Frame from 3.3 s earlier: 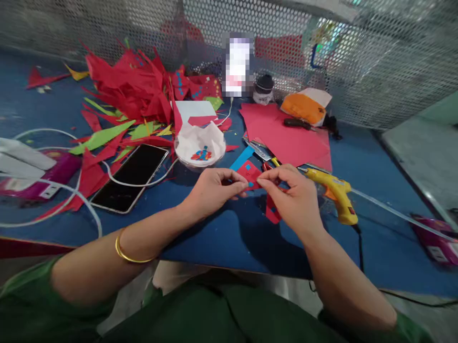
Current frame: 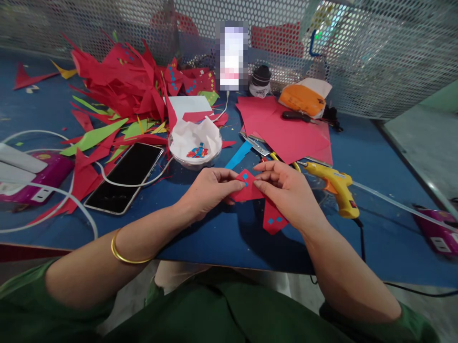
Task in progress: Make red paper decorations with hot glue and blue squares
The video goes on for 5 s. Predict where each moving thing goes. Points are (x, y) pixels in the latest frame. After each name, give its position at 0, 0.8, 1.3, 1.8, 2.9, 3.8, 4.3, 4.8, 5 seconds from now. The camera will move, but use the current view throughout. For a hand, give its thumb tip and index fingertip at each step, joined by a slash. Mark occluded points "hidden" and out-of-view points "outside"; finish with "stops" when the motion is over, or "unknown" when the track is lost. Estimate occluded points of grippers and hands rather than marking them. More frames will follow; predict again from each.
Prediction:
left hand: (250, 185)/(245, 186) (249, 186)/(244, 189) (253, 191)/(245, 191) (253, 188)/(244, 188) (253, 188)/(247, 190) (257, 180)/(242, 191) (253, 180)/(243, 190) (243, 163)/(240, 163) (231, 156)/(229, 167)
right hand: (254, 181)/(253, 170) (254, 182)/(253, 172) (255, 181)/(254, 171) (285, 148)/(266, 170) (256, 183)/(253, 175) (255, 183)/(253, 175) (254, 185)/(252, 176) (259, 180)/(257, 173) (260, 180)/(259, 171)

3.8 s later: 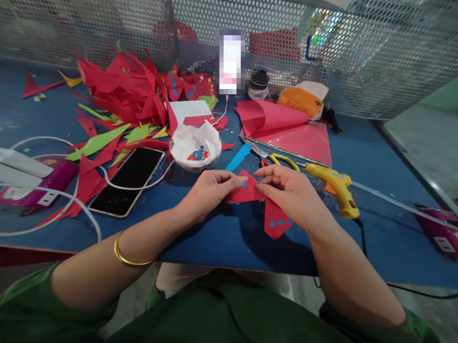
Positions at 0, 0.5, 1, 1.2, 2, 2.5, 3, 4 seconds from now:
red paper cutout with blue squares: (260, 195) (259, 196) (262, 193) (265, 192) (283, 179) (285, 176) (265, 192) (268, 191)
small blue paper square: (244, 186) (245, 184) (246, 182) (248, 181) (270, 161) (275, 157) (267, 164) (252, 179)
left hand: (256, 182)/(242, 193) (252, 182)/(243, 191) (242, 164)/(239, 165) (230, 158)/(228, 169) (230, 154)/(215, 188) (243, 172)/(244, 173) (253, 181)/(240, 175) (233, 161)/(234, 178)
right hand: (255, 185)/(252, 176) (254, 186)/(251, 177) (258, 182)/(256, 174) (260, 181)/(258, 172) (283, 164)/(283, 154) (288, 162)/(289, 151) (261, 181)/(258, 172) (263, 179)/(263, 170)

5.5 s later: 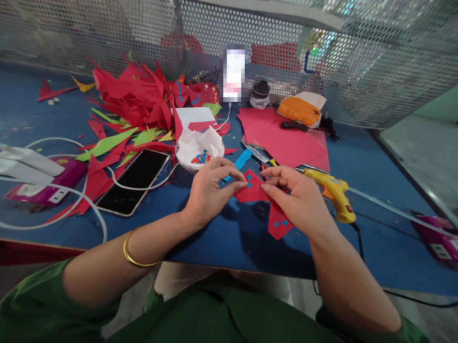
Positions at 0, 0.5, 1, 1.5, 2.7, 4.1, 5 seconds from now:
red paper cutout with blue squares: (266, 196) (267, 194) (271, 190) (268, 193) (265, 195) (263, 177) (262, 173)
yellow hot glue gun: (333, 190) (333, 190) (333, 190) (333, 190) (333, 190) hidden (288, 205)
small blue paper square: (250, 185) (253, 181) (256, 178) (252, 182) (248, 184) (240, 171) (238, 168)
left hand: (245, 181)/(245, 182) (233, 164)/(232, 173) (252, 189)/(240, 198) (246, 167)/(242, 183) (255, 184)/(249, 191) (245, 182)/(245, 181) (243, 181)/(245, 176)
right hand: (262, 185)/(259, 176) (265, 182)/(263, 173) (268, 178)/(268, 169) (264, 182)/(262, 174) (259, 183)/(257, 178) unknown

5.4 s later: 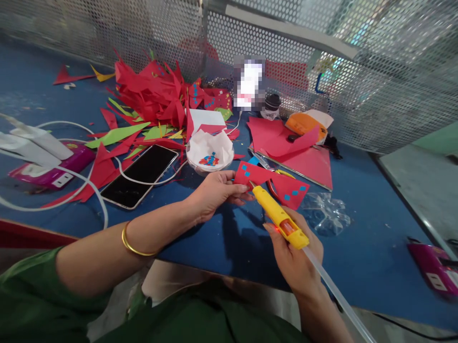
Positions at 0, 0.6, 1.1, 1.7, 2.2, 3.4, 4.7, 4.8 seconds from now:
yellow hot glue gun: (282, 218) (282, 216) (282, 216) (283, 215) (283, 215) (285, 216) (310, 210) (323, 206)
right hand: (267, 221)/(272, 212) (267, 219)/(272, 209) (267, 220)/(273, 207) (268, 220)/(274, 208) (268, 219)/(274, 209) (269, 218)/(277, 210) (296, 215)/(285, 220) (310, 211)/(298, 212)

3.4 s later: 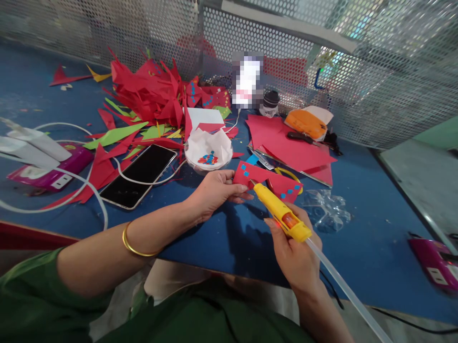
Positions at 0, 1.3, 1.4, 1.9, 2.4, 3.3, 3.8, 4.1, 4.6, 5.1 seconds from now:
red paper cutout with blue squares: (268, 179) (262, 178) (266, 180) (267, 178) (267, 179) (270, 187) (271, 192) stops
yellow hot glue gun: (284, 213) (309, 207) (323, 203) (364, 195) (343, 198) (351, 208) stops
small blue paper square: (246, 174) (245, 174) (245, 175) (244, 172) (244, 173) (249, 178) (252, 183) (251, 183) (248, 181) (251, 185)
left hand: (250, 188)/(252, 181) (249, 189)/(251, 183) (249, 188)/(251, 182) (249, 185)/(248, 180) (249, 185)/(249, 180) (252, 192)/(253, 186) (254, 198)/(256, 190) (253, 197)/(255, 190) (251, 195)/(252, 188) (253, 198)/(255, 190)
right hand: (269, 216)/(276, 208) (295, 213)/(285, 218) (309, 208)/(297, 209) (348, 202)/(350, 198) (336, 200)/(344, 207) (307, 192)/(309, 184) (277, 184)/(279, 191) (293, 177)/(292, 185) (425, 171)/(389, 196) (265, 186)/(268, 190)

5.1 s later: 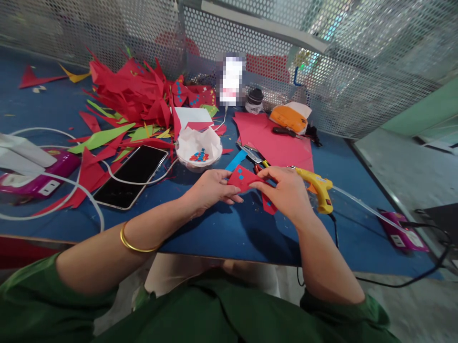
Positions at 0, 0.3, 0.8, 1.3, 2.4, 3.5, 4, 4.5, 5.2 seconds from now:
red paper cutout with blue squares: (257, 184) (259, 184) (257, 185) (279, 176) (260, 189) (261, 198) stops
small blue paper square: (241, 178) (241, 177) (241, 177) (265, 165) (247, 178) (249, 184) stops
left hand: (244, 190)/(245, 182) (243, 190)/(245, 183) (244, 190)/(245, 183) (236, 170)/(233, 185) (243, 185)/(241, 190) (239, 191)/(244, 190) stops
right hand: (253, 178)/(257, 182) (276, 165)/(275, 175) (259, 178)/(257, 175) (281, 170)/(279, 168) (228, 147)/(222, 149) (204, 151)/(204, 156) (205, 147)/(201, 153) (200, 149)/(194, 145) (193, 146)/(196, 144)

